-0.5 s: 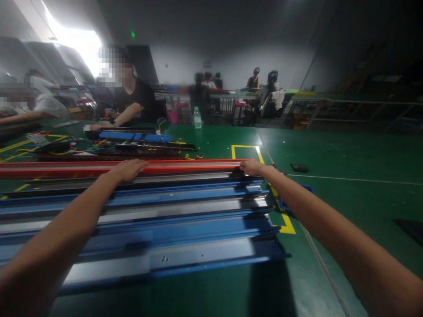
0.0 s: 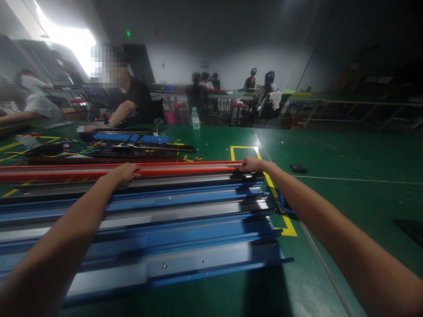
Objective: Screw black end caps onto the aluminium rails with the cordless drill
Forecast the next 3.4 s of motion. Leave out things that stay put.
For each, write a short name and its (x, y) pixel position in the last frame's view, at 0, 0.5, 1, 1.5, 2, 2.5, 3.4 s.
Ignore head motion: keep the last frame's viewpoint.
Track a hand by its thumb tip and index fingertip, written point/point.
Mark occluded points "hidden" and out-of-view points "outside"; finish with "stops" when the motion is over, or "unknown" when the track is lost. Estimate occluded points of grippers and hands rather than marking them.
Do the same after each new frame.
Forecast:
red aluminium rail: (129, 171) (120, 170) (115, 164) (109, 156) (89, 165) (61, 186) (60, 232)
left hand: (143, 172)/(140, 171) (135, 173)/(139, 170) (134, 166)/(137, 163) (132, 158)/(138, 157) (110, 164)/(118, 163) (81, 185)/(93, 183) (44, 234)/(59, 222)
right hand: (240, 171)/(242, 173) (241, 168)/(241, 168) (245, 158)/(244, 156) (254, 158)/(254, 157) (261, 165)/(260, 163) (269, 177)/(268, 174) (288, 217)/(287, 216)

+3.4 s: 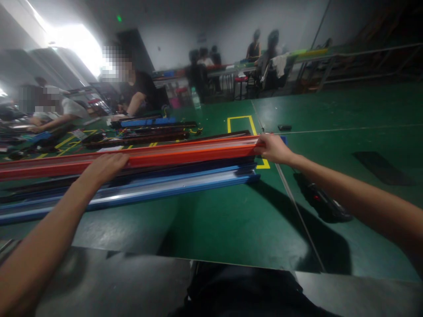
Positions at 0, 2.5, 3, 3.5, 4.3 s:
red aluminium rail: (131, 158) (150, 208) (155, 205) (159, 205) (161, 204)
right hand: (257, 149)/(257, 149) (262, 192)/(262, 195) (260, 192)/(261, 193) (259, 179)/(257, 179) (258, 176)/(256, 179)

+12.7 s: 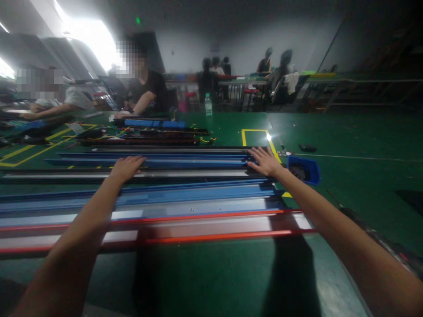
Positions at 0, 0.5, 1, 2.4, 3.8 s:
long black aluminium rail: (149, 174) (151, 170) (154, 170) (160, 172) (160, 172)
long blue aluminium rail: (145, 195) (145, 195) (145, 195) (151, 189) (156, 187)
left hand: (140, 169)/(146, 160) (143, 165)/(146, 161) (169, 164)/(173, 159) (195, 183)/(204, 176) (194, 180)/(203, 175)
right hand: (248, 164)/(249, 151) (249, 162)/(248, 151) (249, 160)/(249, 151) (248, 181)/(246, 164) (253, 175)/(252, 161)

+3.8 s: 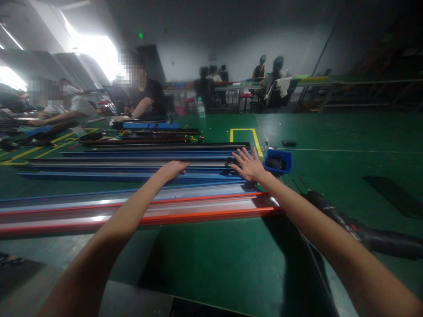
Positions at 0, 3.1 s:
long blue aluminium rail: (145, 177) (149, 169)
left hand: (181, 171)/(190, 167) (161, 175)/(166, 173)

